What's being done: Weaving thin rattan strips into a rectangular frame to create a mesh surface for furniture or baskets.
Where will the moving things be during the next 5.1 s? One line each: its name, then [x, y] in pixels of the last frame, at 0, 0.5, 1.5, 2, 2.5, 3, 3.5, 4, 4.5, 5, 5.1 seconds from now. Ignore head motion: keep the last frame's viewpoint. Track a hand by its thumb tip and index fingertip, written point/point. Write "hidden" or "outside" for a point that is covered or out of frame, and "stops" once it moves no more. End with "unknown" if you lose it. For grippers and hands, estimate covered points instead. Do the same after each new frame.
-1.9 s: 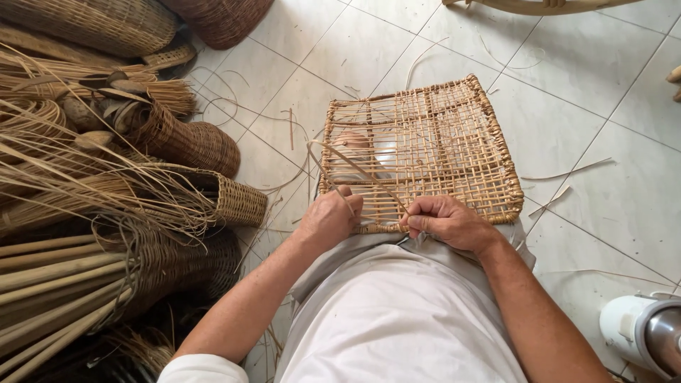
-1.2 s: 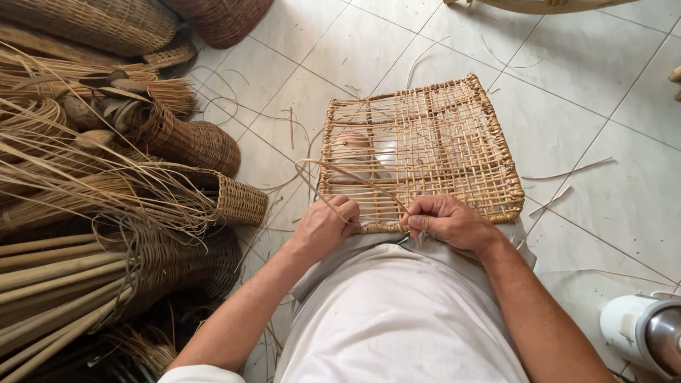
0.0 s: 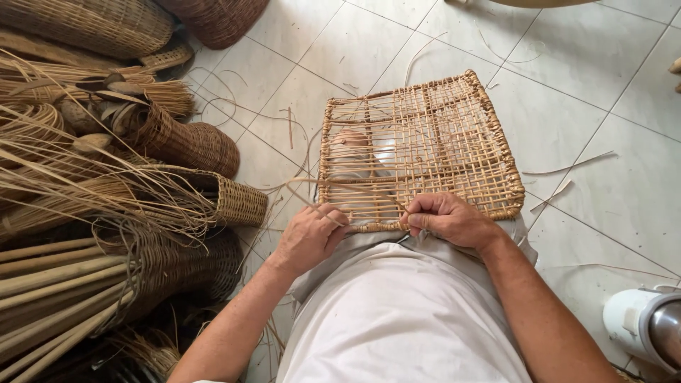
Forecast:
thin rattan weaving strip: [314, 181] [313, 186] [316, 186] [318, 167] [318, 165] [319, 171] [300, 107] [327, 189] [316, 176] [302, 156] [297, 154]
left hand: [351, 229]/[344, 223] [357, 218]/[347, 217] [368, 236]/[368, 208] [368, 233]/[370, 206] [372, 227]/[371, 210] [378, 206]/[365, 205] [259, 39]/[265, 46] [323, 186]/[319, 178] [311, 172]/[295, 148] [311, 158]/[306, 155] [300, 150]/[296, 149]
right hand: [404, 220]/[403, 228] [403, 222]/[402, 229] [406, 224]/[404, 231] [406, 222]/[405, 229] [408, 223]/[406, 229] [405, 226]/[405, 233] [411, 230]/[406, 232] [400, 222]/[400, 228] [393, 221]/[396, 226] [387, 222]/[388, 224] [388, 223]/[387, 224]

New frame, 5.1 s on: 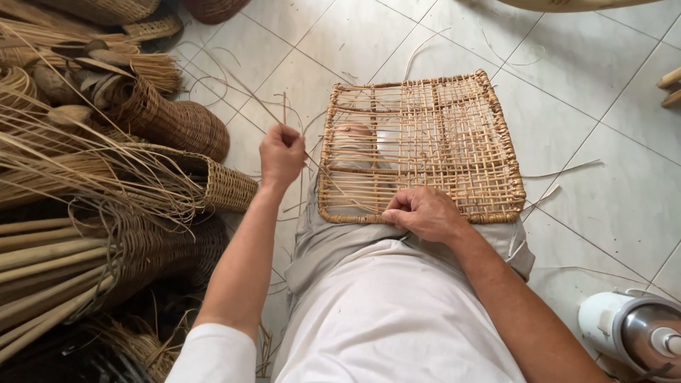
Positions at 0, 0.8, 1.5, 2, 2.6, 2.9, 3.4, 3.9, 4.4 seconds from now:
rectangular woven rattan frame: [419, 149] [426, 146] [426, 150] [429, 153] [428, 143] [429, 143] [431, 147] stops
thin rattan weaving strip: [298, 144] [380, 152] [362, 166] [360, 162] [357, 163] [354, 166] [338, 156] [345, 172] [334, 162]
left hand: [301, 139]/[298, 138] [378, 124]/[375, 120] [385, 225]/[382, 223] [402, 217]/[396, 212] [399, 223]/[393, 218] [390, 225]/[384, 221] [370, 186]/[377, 181] [348, 177]/[349, 174] [326, 153]/[322, 150]
right hand: [390, 221]/[389, 222] [393, 225]/[398, 211] [417, 203]/[407, 199] [407, 223]/[409, 214] [398, 221]/[409, 221] stops

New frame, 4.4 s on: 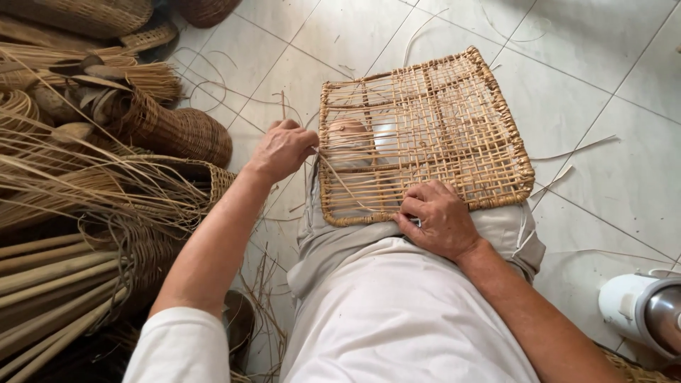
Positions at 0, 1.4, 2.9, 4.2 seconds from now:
rectangular woven rattan frame: [422, 137] [429, 138] [403, 157] [411, 158]
thin rattan weaving strip: [322, 160] [390, 139] [344, 181] [340, 161]
left hand: [315, 151]/[310, 148] [388, 85]/[374, 91] [323, 227]/[300, 194] [386, 211]/[375, 202]
right hand: [396, 215]/[405, 217] [401, 219]/[408, 217] [488, 182]/[511, 152] [394, 247]/[398, 208]

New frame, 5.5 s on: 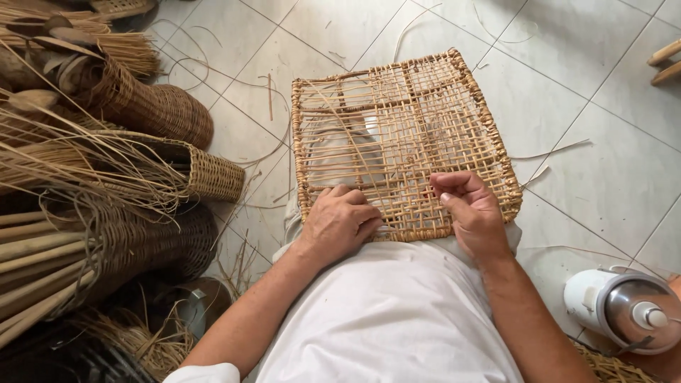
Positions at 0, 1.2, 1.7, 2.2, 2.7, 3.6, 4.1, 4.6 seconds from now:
thin rattan weaving strip: [353, 149] [355, 146] [351, 148] [338, 106] [332, 103] [356, 98] [357, 89] [340, 95]
left hand: [381, 224]/[378, 219] [382, 222]/[377, 220] [388, 192]/[377, 187] [394, 196]/[384, 189] [391, 196]/[383, 189] stops
right hand: [440, 198]/[438, 180] [388, 230]/[394, 199] [385, 235]/[394, 203] [383, 234]/[396, 204] [401, 234]/[397, 203] [494, 184]/[498, 150] [489, 184]/[493, 148] [387, 218]/[391, 200]

